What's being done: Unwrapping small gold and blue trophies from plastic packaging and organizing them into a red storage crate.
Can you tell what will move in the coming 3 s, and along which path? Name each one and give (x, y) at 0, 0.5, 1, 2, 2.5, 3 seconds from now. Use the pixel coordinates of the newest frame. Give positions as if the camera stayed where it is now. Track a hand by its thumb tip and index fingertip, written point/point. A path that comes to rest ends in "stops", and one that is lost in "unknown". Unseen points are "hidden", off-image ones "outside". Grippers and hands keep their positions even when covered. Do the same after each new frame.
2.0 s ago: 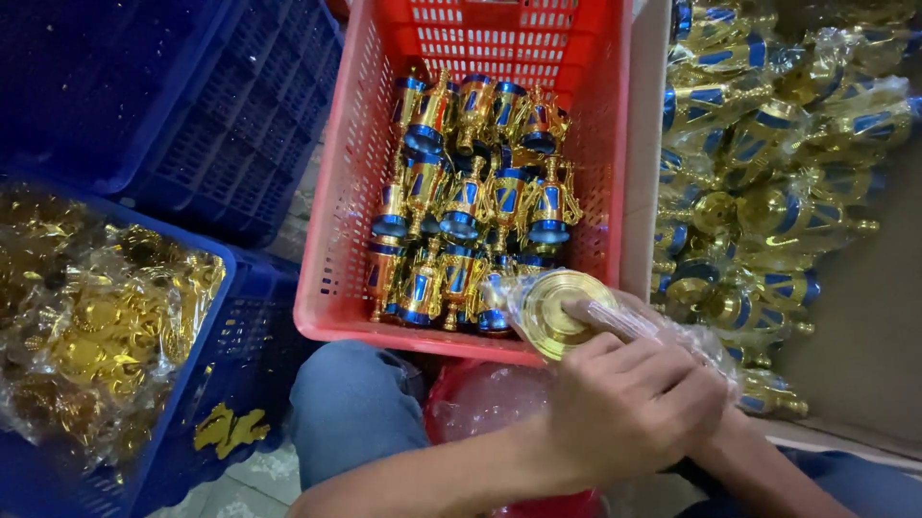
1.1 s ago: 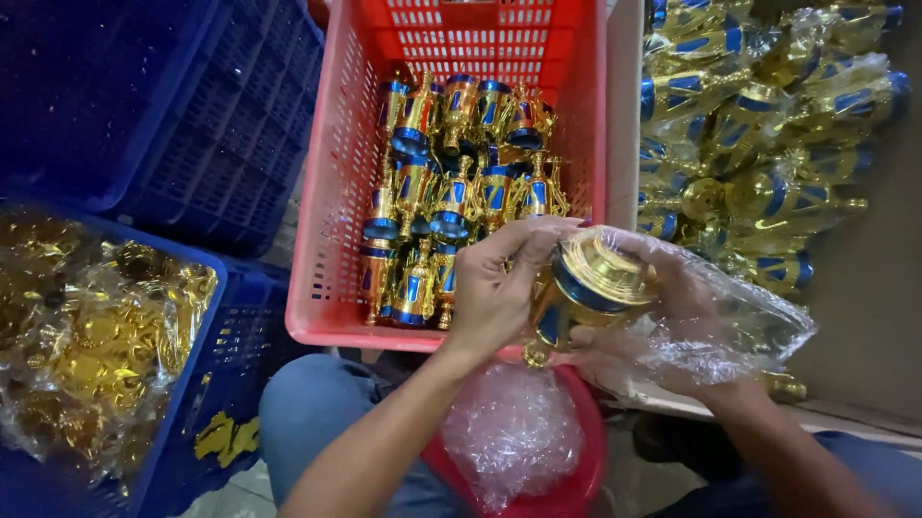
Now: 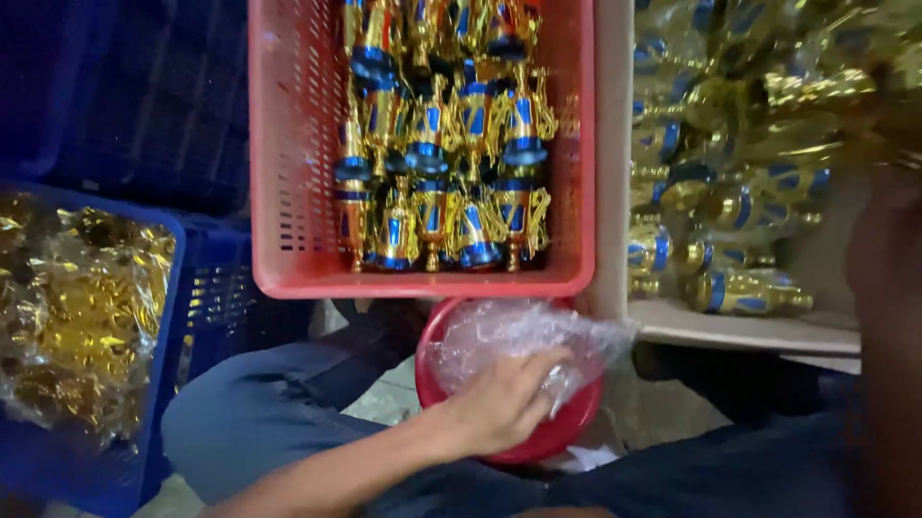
gold and blue trophy: (850, 115) (845, 120) (840, 126) (621, 275) (632, 222) (638, 238)
clear plastic bag: (533, 350) (510, 346) (514, 350) (517, 386) stops
left hand: (542, 391)/(567, 350) (507, 391)/(526, 359) (531, 397)/(534, 354) (612, 363)/(603, 224) (624, 280)/(602, 175) (632, 301)/(610, 186)

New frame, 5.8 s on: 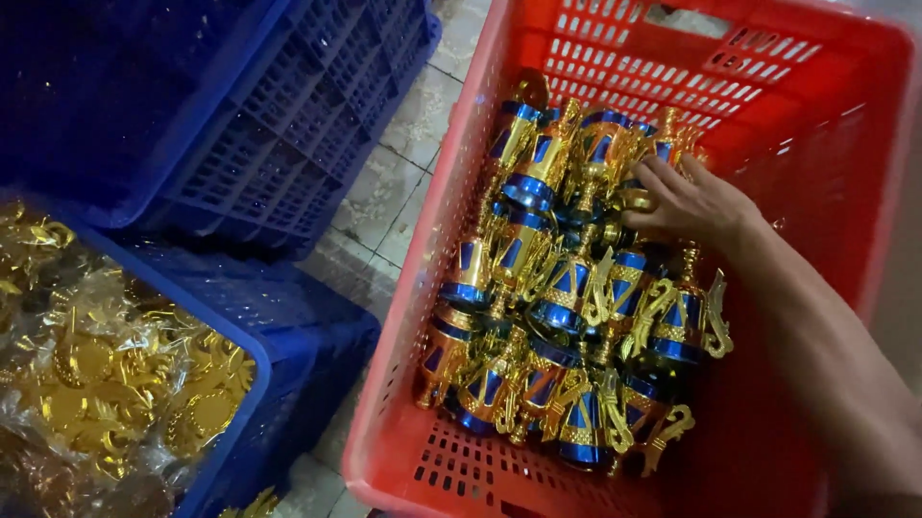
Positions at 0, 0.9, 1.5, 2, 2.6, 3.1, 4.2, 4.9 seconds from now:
right hand: (653, 195)/(625, 213) (734, 280)/(716, 262) outside (915, 483)/(886, 442) outside outside outside outside

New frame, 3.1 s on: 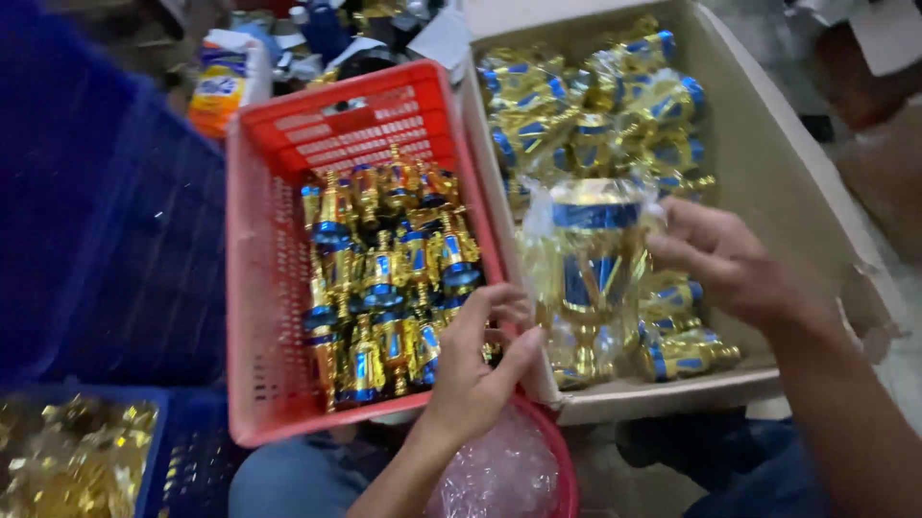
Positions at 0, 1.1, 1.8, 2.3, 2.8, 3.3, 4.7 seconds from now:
gold and blue trophy: (591, 273) (520, 308) (516, 282) (521, 275) (525, 279) (525, 302) (519, 304)
clear plastic bag: (588, 259) (514, 288) (518, 282) (523, 286) (531, 286) (533, 300) (564, 318)
left hand: (537, 330)/(531, 299) (509, 327)/(505, 293) (515, 307)/(523, 298) (528, 317)/(505, 293) (465, 319)/(488, 323) (496, 311)/(492, 317) (520, 322)/(521, 329)
right hand: (654, 245)/(633, 245) (526, 308)/(515, 275) (528, 278)/(535, 264) (537, 280)/(544, 276) (570, 267)/(559, 267) (551, 296)/(537, 266) (563, 401)/(579, 368)

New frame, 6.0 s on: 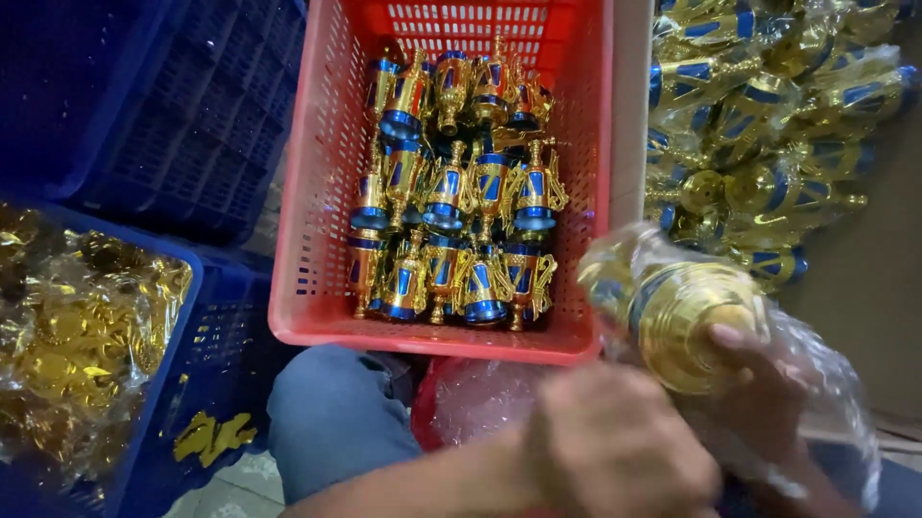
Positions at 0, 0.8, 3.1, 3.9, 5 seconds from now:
gold and blue trophy: (670, 309) (649, 302) (537, 76) stops
clear plastic bag: (771, 374) (607, 282) (551, 375) (475, 411) (436, 438)
plastic-wrapped gold and blue trophy: (796, 381) (796, 381) (796, 381) (796, 381) (731, 377)
left hand: (702, 510)/(654, 482) (509, 217)/(532, 224) (563, 261)/(584, 263) (525, 475)/(533, 449) (531, 468)/(539, 447)
right hand: (700, 389)/(715, 349) (672, 338)/(736, 267) (538, 33)/outside (909, 281)/(899, 267) (713, 387)/(711, 392)

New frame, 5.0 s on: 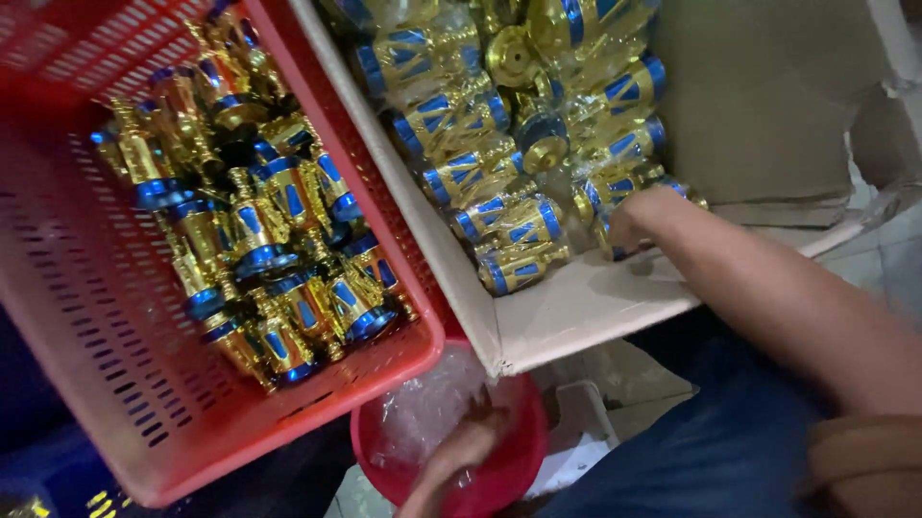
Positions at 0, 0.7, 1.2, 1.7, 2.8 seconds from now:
clear plastic bag: (435, 417) hidden hidden (468, 402) (468, 402)
plastic-wrapped gold and blue trophy: (644, 220) (595, 263) (615, 273) (631, 236) (394, 384)
right hand: (629, 242)/(634, 245) (575, 243)/(617, 231) (580, 296)/(598, 253) (622, 507)/(619, 261) (413, 381)/(364, 343)

